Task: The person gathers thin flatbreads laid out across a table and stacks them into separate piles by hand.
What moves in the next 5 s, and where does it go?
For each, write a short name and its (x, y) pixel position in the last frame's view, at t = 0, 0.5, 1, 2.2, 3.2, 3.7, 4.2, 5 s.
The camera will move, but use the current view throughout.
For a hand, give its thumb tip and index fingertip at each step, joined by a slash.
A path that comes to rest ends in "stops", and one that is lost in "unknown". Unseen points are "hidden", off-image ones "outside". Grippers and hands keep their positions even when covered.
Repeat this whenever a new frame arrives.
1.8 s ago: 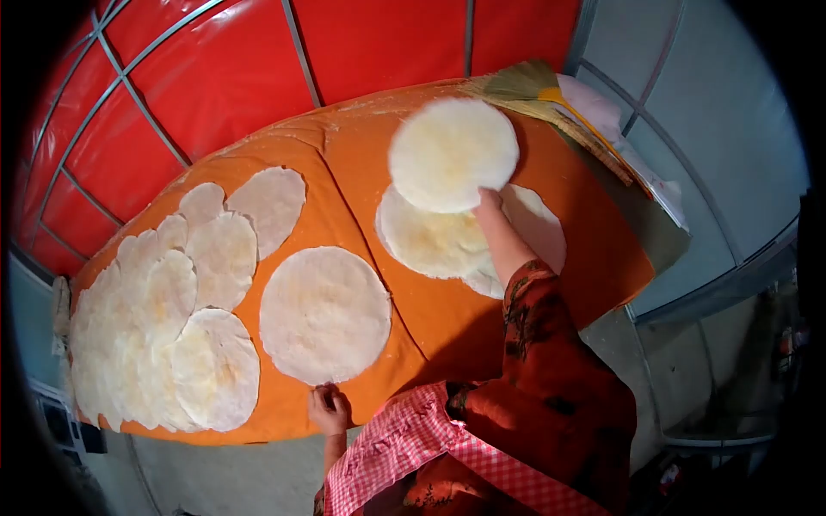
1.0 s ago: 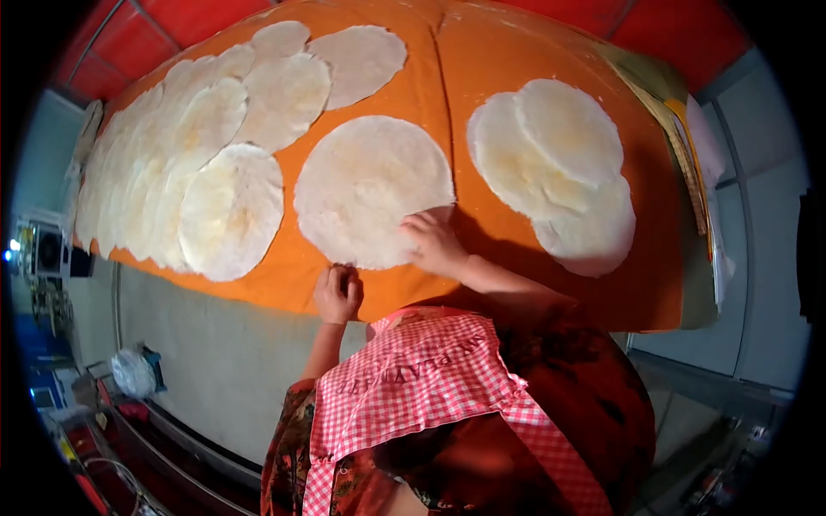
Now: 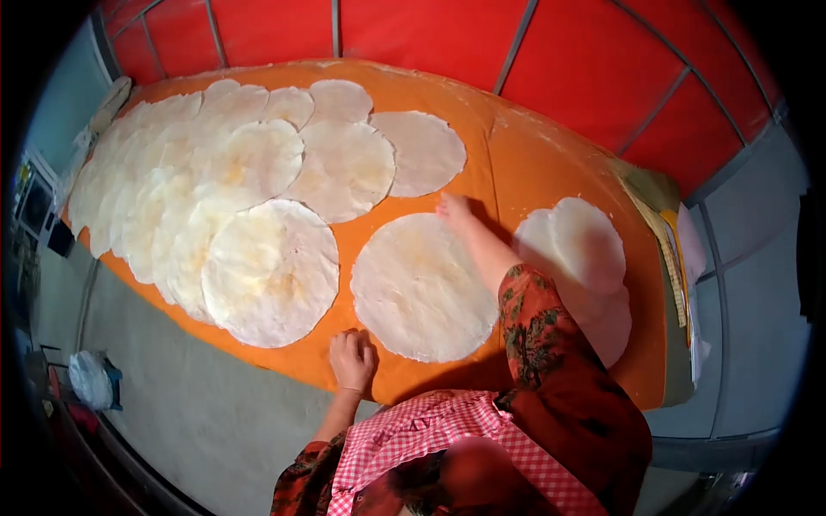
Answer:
thin round flatbread: (423, 286) (423, 286) (423, 286) (423, 286) (432, 293) (443, 287) (450, 292) (553, 290)
thin pale flatbread: (416, 152) (411, 143) (481, 158) (444, 289) (435, 289) (440, 284) (442, 285) (548, 283)
left hand: (365, 341)/(361, 337) (364, 335)/(360, 328) (365, 339)/(362, 335) (400, 321)/(396, 324) (411, 351)/(418, 360) (403, 351)/(407, 356) (396, 338)/(395, 341) (338, 355)/(339, 358)
right hand: (441, 191)/(442, 196) (448, 138)/(448, 141) (451, 53)/(455, 60) (517, 317)/(518, 320) (500, 261)/(506, 251) (506, 275)/(511, 275) (465, 337)/(481, 307) (617, 314)/(620, 301)

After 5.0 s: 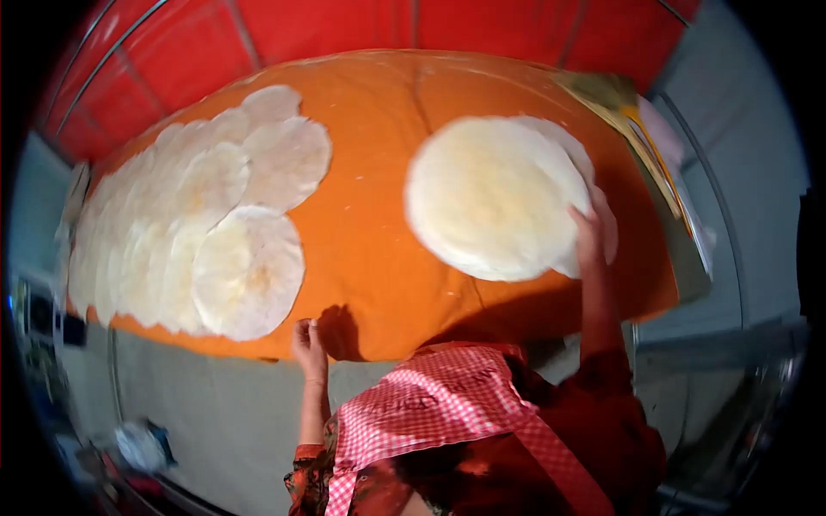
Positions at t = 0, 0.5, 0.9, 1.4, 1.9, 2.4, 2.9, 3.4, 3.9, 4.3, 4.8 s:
thin round flatbread: (494, 200) (494, 237) (494, 237) hidden hidden hidden hidden hidden hidden hidden hidden
thin pale flatbread: (494, 197) (508, 225) stops
flatbread with golden patch: (248, 272) (248, 272) (242, 268) (279, 259) (249, 241) (170, 128) (255, 165) (260, 161) (275, 158) (311, 169) (316, 170)
translucent round flatbread: (284, 163) (284, 163) (284, 163) (284, 163) (284, 163) (284, 163) (282, 163) (280, 164) (278, 165) (317, 177) (311, 179)
left hand: (312, 321)/(314, 325) (328, 376)/(328, 377) (320, 413)/(322, 412) (263, 334)/(266, 327) (215, 301)/(218, 294) (214, 279)/(216, 273) (213, 294)/(213, 288) (273, 289)/(273, 287) stops
right hand: (571, 205)/(574, 191) (346, 294)/(346, 295) (275, 275)/(275, 272) (294, 330)/(289, 298) (265, 277)/(268, 271) (186, 129)/(184, 127) (291, 193)/(289, 186) (284, 208)/(285, 194) (318, 158)/(325, 157) (365, 204)/(373, 183) (301, 224)/(305, 203)

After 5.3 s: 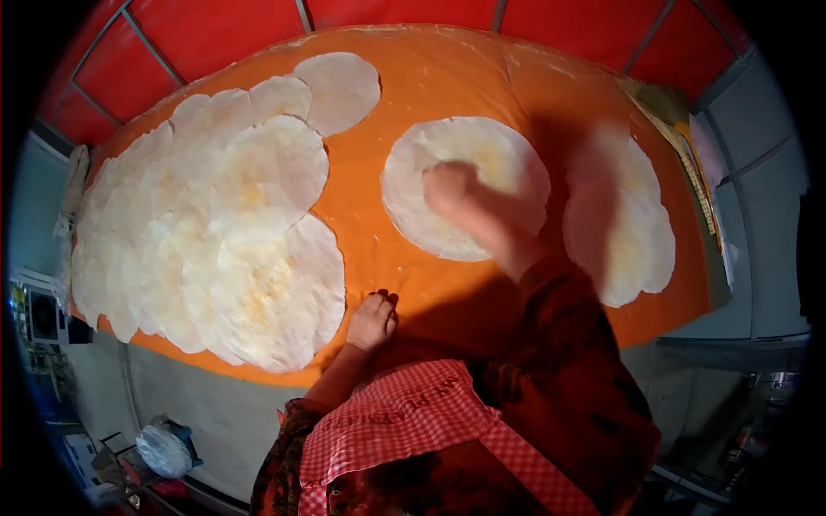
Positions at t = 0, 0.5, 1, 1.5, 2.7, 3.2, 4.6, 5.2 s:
flatbread with golden patch: (466, 187) (478, 133) (460, 182) (459, 188) (574, 150) (575, 160) stops
translucent round flatbread: (461, 190) (461, 190) (461, 190) (473, 191) (578, 150) (557, 174) hidden hidden
flatbread with yellow spot: (268, 174) (268, 174) (268, 174) (268, 174) (268, 174) (268, 174) (279, 289) (276, 291)
left hand: (391, 312)/(390, 307) (391, 312)/(391, 308) (393, 311)/(392, 308) (393, 310)/(393, 310) (391, 309)/(395, 298) (385, 312)/(389, 300) (255, 368)/(258, 367) (242, 361)/(246, 361)
right hand: (440, 185)/(439, 182) (447, 162)/(442, 158) (413, 217)/(411, 214) (468, 252)/(472, 230) (624, 172)/(624, 171) (364, 243)/(360, 228) (292, 362)/(283, 351) (292, 360)/(278, 349)

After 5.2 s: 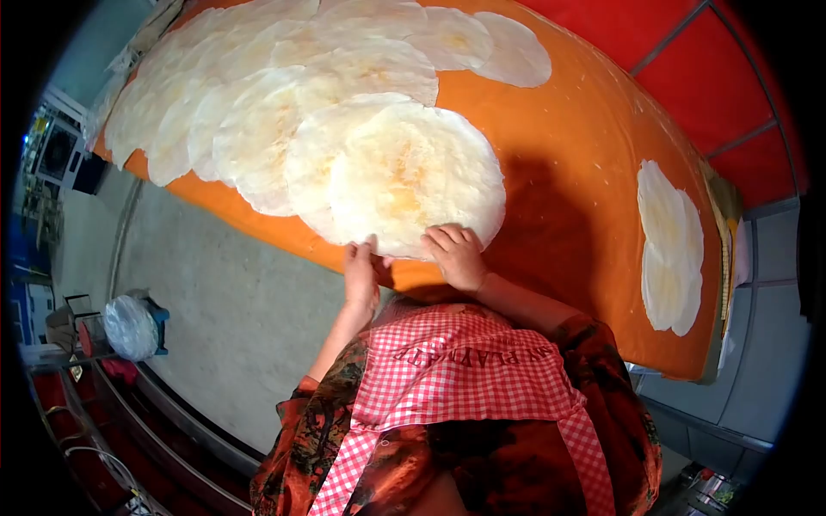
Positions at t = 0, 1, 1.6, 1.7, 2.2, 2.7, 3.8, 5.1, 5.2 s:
flatbread with yellow spot: (417, 186) (415, 179) (640, 242) (633, 258) (635, 257) hidden hidden hidden hidden
flatbread with browned speckles: (417, 181) (425, 179) (640, 240) (633, 256) (635, 254) (635, 254) (635, 254) hidden hidden
thin whitish flatbread: (510, 49) (510, 49) (510, 49) (510, 49) (510, 49) (510, 49) (494, 53) (630, 185) (630, 185)
flatbread with orange spot: (450, 39) (450, 39) (450, 39) (450, 39) (450, 39) (450, 39) (493, 54) (629, 184) (629, 184)
left hand: (369, 237)/(371, 239) (293, 193)/(296, 202) (351, 240)/(358, 262) (368, 245)/(370, 263) (445, 281)/(450, 283) (505, 194)/(511, 182) (501, 192)/(502, 182) (503, 203)/(509, 194) (506, 225)/(507, 218)
right hand: (437, 255)/(427, 238) (476, 207)/(468, 193) (653, 282)/(648, 280) (649, 291)/(643, 289) (651, 308)/(651, 313) (536, 116)/(538, 112) (546, 68)/(550, 68) (605, 205)/(605, 203) (585, 193)/(586, 188)

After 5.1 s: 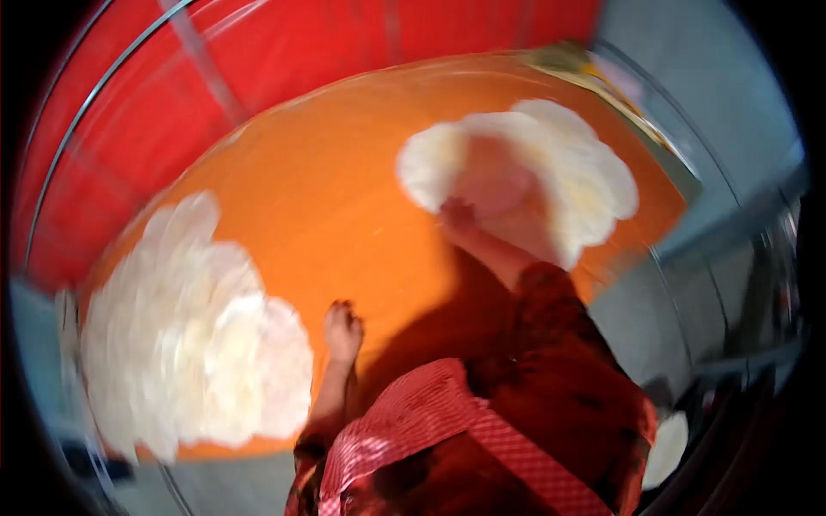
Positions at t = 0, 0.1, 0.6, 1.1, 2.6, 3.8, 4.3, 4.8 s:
soft round flatbread: (265, 366) (265, 366) (262, 366) (182, 257) (217, 284) (310, 309) stops
thin cream flatbread: (222, 277) (222, 277) (222, 277) (222, 277) (222, 277) (315, 310) stops
left hand: (353, 319)/(351, 309) (363, 339)/(359, 335) (299, 454)/(302, 455) (269, 419)/(270, 420) (275, 412)/(274, 413) (277, 354)/(276, 354) (275, 354)/(272, 360) (275, 352)/(271, 360)
right hand: (445, 216)/(445, 213) (414, 234)/(411, 229) (296, 341)/(302, 341) (145, 239)/(141, 236) (216, 222)/(215, 219) (359, 349)/(347, 343) (396, 320)/(397, 315) (354, 291)/(353, 287)

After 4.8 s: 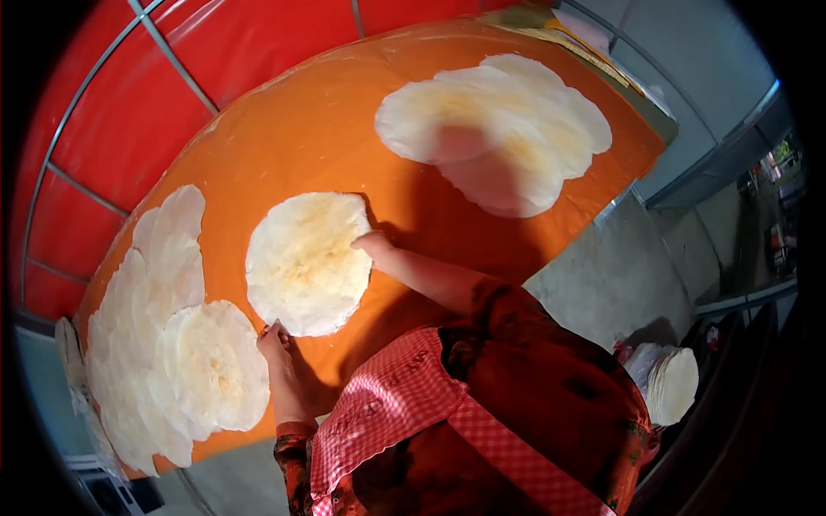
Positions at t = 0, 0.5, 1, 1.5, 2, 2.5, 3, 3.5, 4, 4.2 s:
soft round flatbread: (308, 263) (436, 215) (441, 211) (423, 214) stops
thin cream flatbread: (308, 266) (435, 215) (432, 215) (341, 278) hidden hidden hidden hidden hidden hidden
flatbread with toasted center: (219, 365) (219, 365) (219, 365) (219, 365) (203, 366) (170, 353) (205, 367) (191, 372) (263, 120) (375, 136)
round white flatbread: hidden hidden hidden hidden hidden (177, 408) (177, 408) (177, 389) (232, 142) (359, 143)
left hand: (276, 321)/(273, 329) (285, 376)/(284, 378) (288, 377)/(284, 374) (271, 402)/(267, 403) (212, 437)/(210, 429) (214, 440)/(214, 436) (215, 434)/(215, 428) (197, 433)/(198, 422) (221, 389)/(213, 383) (233, 377)/(224, 369)
right hand: (347, 241)/(346, 239) (495, 204)/(497, 199) (501, 196)/(503, 193) (278, 380)/(270, 371) (210, 397)/(211, 397) (177, 386)/(172, 388) (223, 410)/(219, 406) (186, 398)/(178, 391) (296, 143)/(306, 132) (385, 173)/(387, 176)

